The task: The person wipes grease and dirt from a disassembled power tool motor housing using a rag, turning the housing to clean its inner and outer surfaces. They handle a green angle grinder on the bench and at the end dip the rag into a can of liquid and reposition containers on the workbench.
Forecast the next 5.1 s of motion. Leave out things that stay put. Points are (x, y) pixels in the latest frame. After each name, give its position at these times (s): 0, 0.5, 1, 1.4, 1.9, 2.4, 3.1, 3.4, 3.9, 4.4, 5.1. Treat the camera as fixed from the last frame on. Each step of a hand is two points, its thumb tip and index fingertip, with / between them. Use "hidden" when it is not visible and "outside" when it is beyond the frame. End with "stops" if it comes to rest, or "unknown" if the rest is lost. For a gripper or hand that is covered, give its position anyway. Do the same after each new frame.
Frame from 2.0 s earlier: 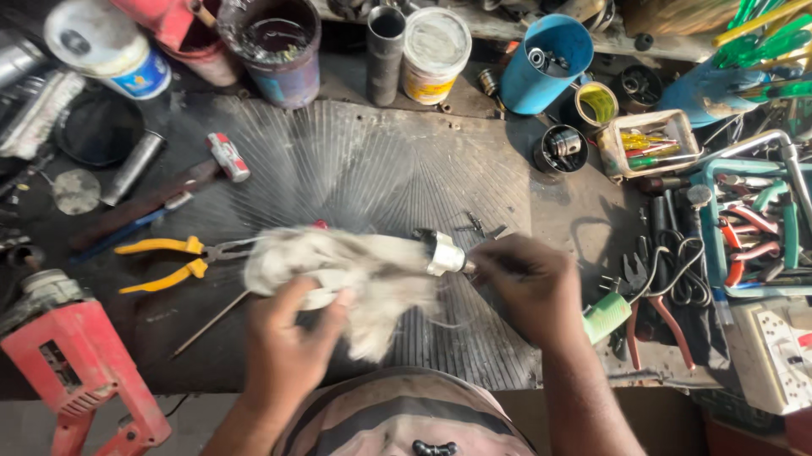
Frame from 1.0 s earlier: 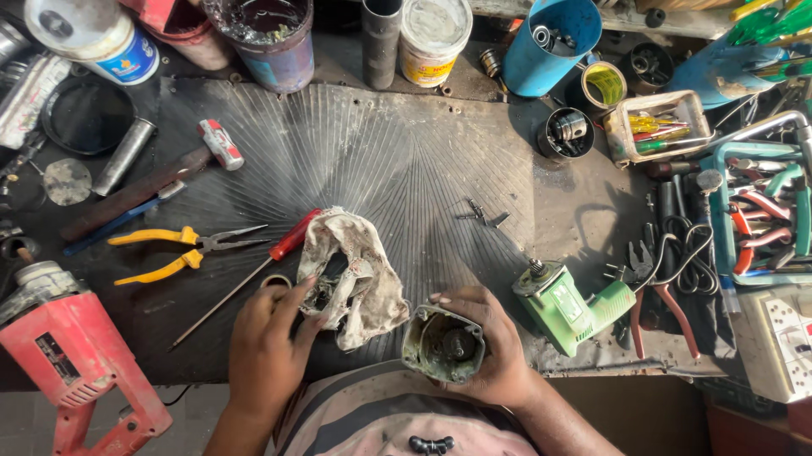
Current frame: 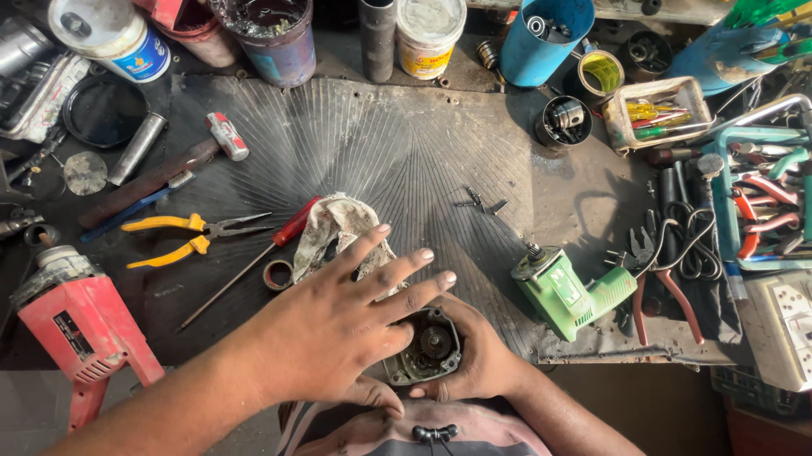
dirty white rag: (337, 236) (337, 236) (337, 236) (337, 236) (337, 236) (337, 236) (337, 236) (337, 236) (337, 236) (367, 267) (365, 252)
metal gear housing with drill chuck: (426, 347) (422, 373) (432, 400) (420, 421) (382, 410) (386, 360) (393, 328) (399, 327) (408, 317) (422, 339) (426, 344)
left hand: (399, 416)/(387, 331) (376, 419)/(389, 361) (380, 443)/(371, 391) outside/(357, 400) (297, 449)/(355, 392) (306, 368)/(315, 351) (287, 34)/outside (307, 26)/outside (308, 39)/outside (369, 303)/(363, 261) (381, 266)/(380, 258)
right hand: (419, 397)/(410, 310) (422, 418)/(396, 326) (452, 442)/(398, 364) outside/(388, 383) outside/(373, 362) (370, 408)/(388, 321) (380, 373)/(395, 297) (384, 371)/(398, 298) (389, 363)/(403, 290) (399, 385)/(416, 302) (407, 384)/(421, 309)

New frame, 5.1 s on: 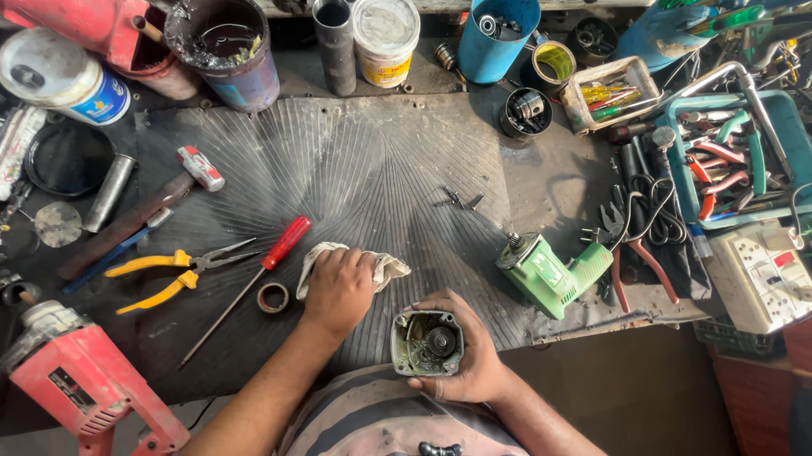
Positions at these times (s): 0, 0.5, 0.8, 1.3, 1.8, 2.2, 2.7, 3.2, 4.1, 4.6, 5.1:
dirty white rag: (355, 263) (328, 262) (354, 280) (349, 269) (346, 278) (346, 278) (346, 278) (346, 278) (346, 278) (371, 278) (332, 271)
metal gear housing with drill chuck: (426, 343) (423, 300) (406, 225) (404, 235) stops
green corded drill motor body: (548, 275) (548, 275) (548, 275) (536, 264) (483, 298) (426, 323) (434, 314) (429, 319) (422, 323) (424, 319) (429, 316)
small dark metal gear: (514, 239) (514, 239) (514, 239) (514, 239) (490, 307) (422, 338) (433, 327) (431, 329) (363, 213) stops
left hand: (372, 273)/(370, 265) (328, 268)/(335, 244) (337, 280)/(337, 249) (375, 321)/(379, 300) (441, 360)/(435, 282) (410, 344)/(415, 292) (428, 348)/(428, 317) (426, 343)/(421, 322) (352, 212)/(357, 215) (366, 231)/(356, 229) (359, 302)/(346, 290)
right hand: (414, 384)/(417, 310) (408, 333)/(420, 270) (389, 249)/(426, 188) (506, 290)/(546, 221) (436, 321)/(506, 271) (428, 367)/(448, 275) (434, 357)/(432, 280) (435, 357)/(425, 283) (431, 360)/(421, 286) (434, 357)/(426, 282) (431, 353)/(432, 267)

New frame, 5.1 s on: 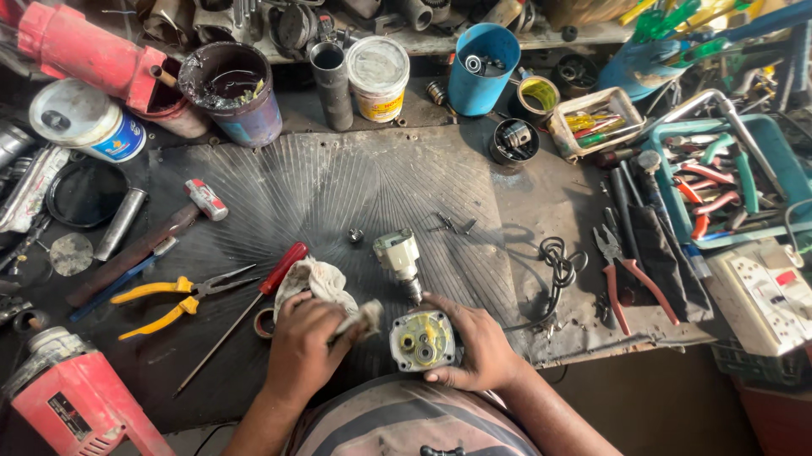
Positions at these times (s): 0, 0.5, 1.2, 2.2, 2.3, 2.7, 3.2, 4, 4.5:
dirty white rag: (322, 291) (378, 320) (396, 325) (395, 360) (443, 349) (442, 363) (421, 369) (447, 340) (432, 364)
green corded drill motor body: (425, 341) (439, 329) (425, 337) (416, 350) (426, 345) (427, 353) (415, 347) (426, 358) (427, 356)
left hand: (357, 328)/(344, 316) (415, 352)/(420, 315) (389, 369)/(388, 333) (344, 366)/(345, 334) (401, 387)/(406, 349) (390, 399)/(405, 352) (372, 395)/(379, 360) (400, 379)/(406, 345) (389, 367)/(411, 333)
right hand: (428, 379)/(429, 292) (428, 363)/(434, 289) (422, 373)/(431, 292) (427, 388)/(423, 305) (426, 384)/(422, 301) (428, 394)/(420, 313) (420, 388)/(418, 305) (429, 396)/(426, 314) (430, 394)/(423, 308)

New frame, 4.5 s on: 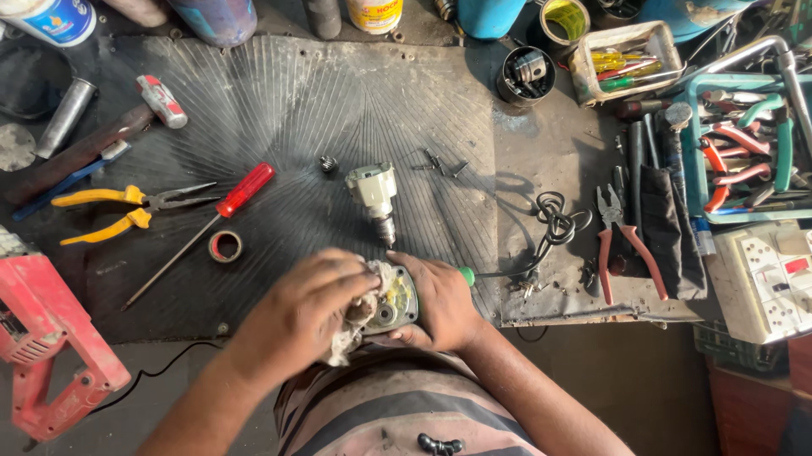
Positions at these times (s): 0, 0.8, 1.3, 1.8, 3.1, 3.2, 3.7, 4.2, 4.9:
dirty white rag: (358, 310) (373, 294) (395, 295) (331, 293) (356, 292) (357, 291) (353, 296) (358, 287) (374, 296)
green corded drill motor body: (393, 301) (393, 314) (412, 304) (392, 304) (371, 281) (369, 280) (371, 293) (374, 293) (397, 304)
left hand: (349, 308)/(374, 276) (348, 308)/(368, 276) (356, 345)/(368, 329) (362, 330)/(373, 293) (362, 343)/(385, 333) (363, 326)/(385, 313) (349, 340)/(364, 331) (344, 288)/(349, 274) (355, 341)/(384, 292)
right hand: (390, 339)/(397, 252) (376, 355)/(391, 265) (372, 341)/(388, 272) (363, 327)/(380, 263) (361, 312)/(367, 265) (354, 322)/(365, 265) (353, 327)/(362, 266) (354, 326)/(372, 256) (369, 330)/(395, 263)

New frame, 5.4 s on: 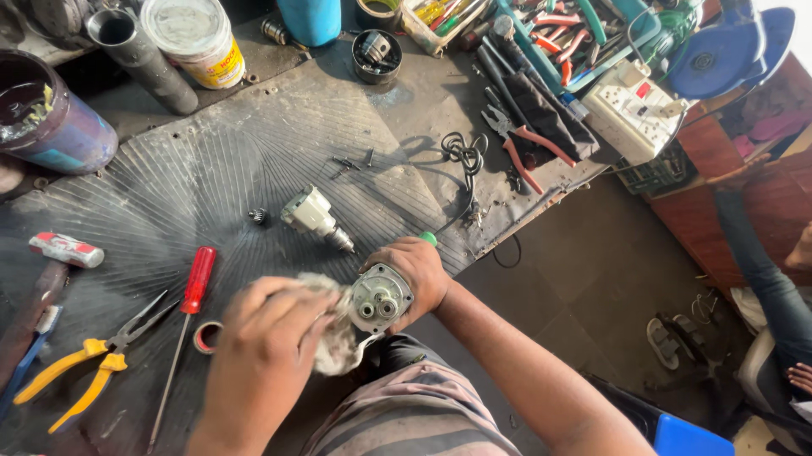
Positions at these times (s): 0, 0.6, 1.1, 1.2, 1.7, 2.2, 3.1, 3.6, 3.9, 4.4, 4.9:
dirty white rag: (330, 327) (327, 324) (343, 320) (349, 319) (368, 298) (328, 327) (359, 300) (341, 319) (378, 266) (375, 267) (364, 340)
green corded drill motor body: (381, 298) (370, 283) (382, 287) (383, 286) (390, 275) (384, 294) (386, 296) (379, 298) (390, 306) (385, 306) (375, 297)
left hand: (320, 320)/(328, 295) (308, 317)/(318, 280) (329, 339)/(346, 293) (332, 325)/(346, 285) (374, 314)/(368, 289) (326, 330)/(318, 309) (353, 309)/(361, 282) (335, 320)/(354, 292) (372, 290)/(389, 268) (366, 293)/(382, 267) (367, 350)/(365, 319)
right hand: (384, 336)/(369, 265) (374, 313)/(364, 252) (379, 321)/(371, 254) (380, 319)/(373, 253) (377, 319)/(376, 249) (388, 335)/(374, 252) (395, 337)/(368, 264) (387, 338)/(358, 268) (392, 345)/(366, 267) (391, 344)/(368, 260) (388, 339)/(360, 270)

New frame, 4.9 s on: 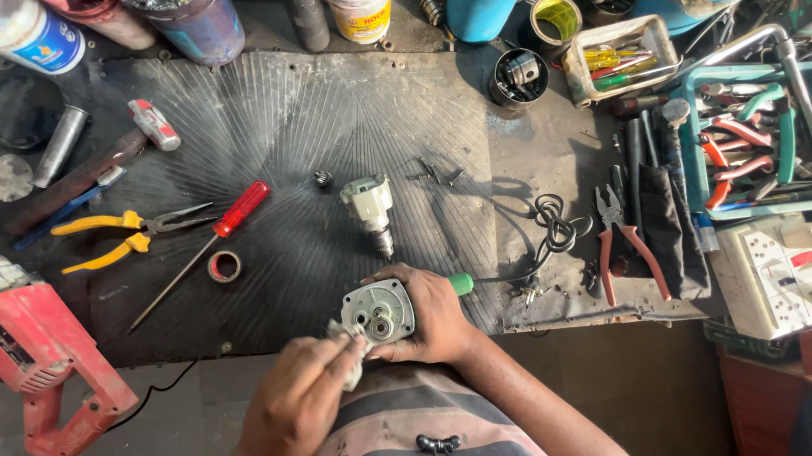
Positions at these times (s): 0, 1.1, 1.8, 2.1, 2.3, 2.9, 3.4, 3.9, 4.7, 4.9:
dirty white rag: (346, 350) (399, 284) (393, 281) (383, 280) (382, 322) (376, 321) (302, 306) (368, 329) (361, 311) (350, 335)
green corded drill motor body: (381, 312) (424, 252) (434, 281) (413, 282) (397, 296) (389, 290) (385, 302) (400, 313) (399, 312) (394, 308)
left hand: (344, 360)/(358, 332) (428, 308)/(420, 288) (414, 306)/(394, 250) (419, 304)/(387, 254) (446, 356)/(399, 273) (370, 357)/(380, 320) (331, 316)/(289, 278) (361, 351)/(378, 319) (363, 359)/(363, 324) (348, 353)/(334, 337)
right hand: (370, 359)/(382, 278) (419, 279)/(426, 237) (399, 307)/(393, 262) (385, 306)/(388, 265) (380, 302)/(384, 256) (375, 324)/(386, 259) (375, 339)/(389, 266) (380, 357)/(388, 280) (382, 359)/(392, 277) (381, 354)/(390, 274)

